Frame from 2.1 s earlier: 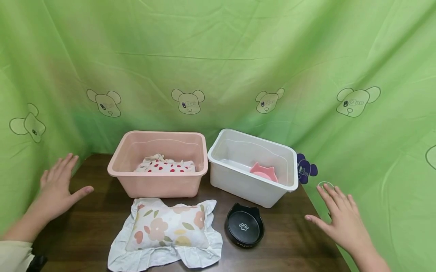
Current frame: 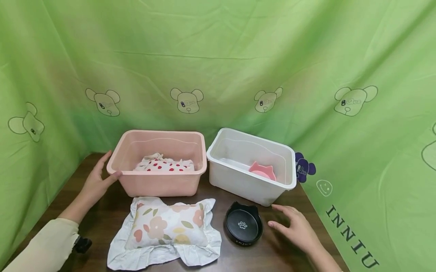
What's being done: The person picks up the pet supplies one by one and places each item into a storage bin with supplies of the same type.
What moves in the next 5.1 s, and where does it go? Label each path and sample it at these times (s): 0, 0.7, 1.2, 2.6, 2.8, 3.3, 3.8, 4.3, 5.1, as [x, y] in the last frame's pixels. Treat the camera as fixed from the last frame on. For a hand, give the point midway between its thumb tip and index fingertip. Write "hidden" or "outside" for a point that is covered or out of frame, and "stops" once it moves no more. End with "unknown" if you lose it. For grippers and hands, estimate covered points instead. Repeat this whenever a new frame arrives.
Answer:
black pet bowl with paw print: [243, 224] [243, 224] [243, 224] [243, 224] [243, 224] [244, 219] [248, 205] [251, 187] [252, 160]
right hand: [282, 214] [272, 212] [265, 209] [263, 206] [263, 206] [264, 200] [268, 186] [268, 168] [269, 142]

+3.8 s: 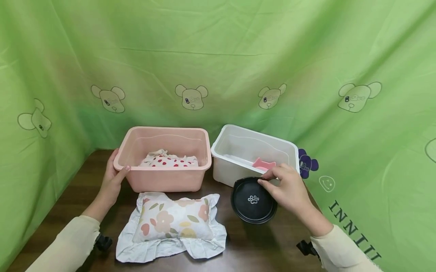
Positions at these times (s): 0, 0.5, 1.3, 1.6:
black pet bowl with paw print: [253, 200] [256, 183] [257, 156] [257, 147]
right hand: [273, 181] [273, 164] [273, 138] [273, 129]

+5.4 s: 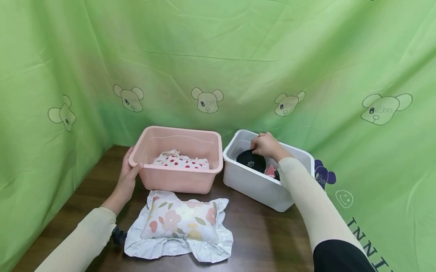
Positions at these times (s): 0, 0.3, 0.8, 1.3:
right hand: [264, 152] [264, 151] [265, 150] [264, 143]

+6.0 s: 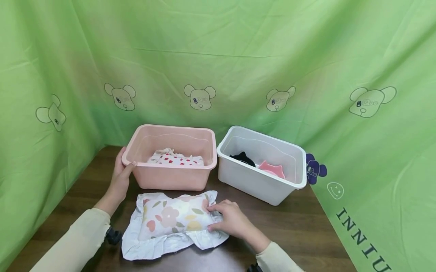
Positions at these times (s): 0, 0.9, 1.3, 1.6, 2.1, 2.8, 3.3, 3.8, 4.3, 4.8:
floral pillow with white ruffle: [176, 218] [178, 216] [182, 211] [187, 209] [193, 205] [206, 193] [208, 173] [201, 150] [194, 139] [186, 132]
right hand: [219, 219] [220, 214] [228, 212] [234, 210] [244, 206] [261, 193] [266, 173] [255, 152] [245, 140] [231, 131]

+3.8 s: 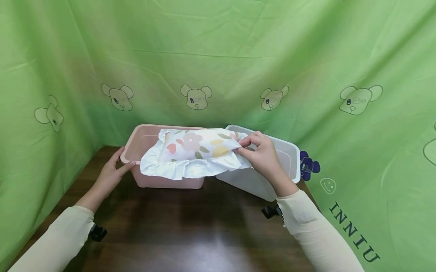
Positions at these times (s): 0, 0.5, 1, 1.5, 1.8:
floral pillow with white ruffle: [198, 147] [191, 137] [183, 131] [173, 133] [168, 136]
right hand: [249, 149] [240, 137] [227, 129] [212, 126] [205, 125]

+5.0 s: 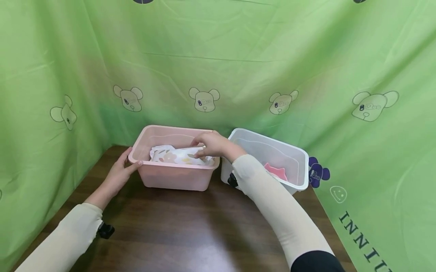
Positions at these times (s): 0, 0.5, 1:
right hand: [204, 152] [207, 152] [213, 156]

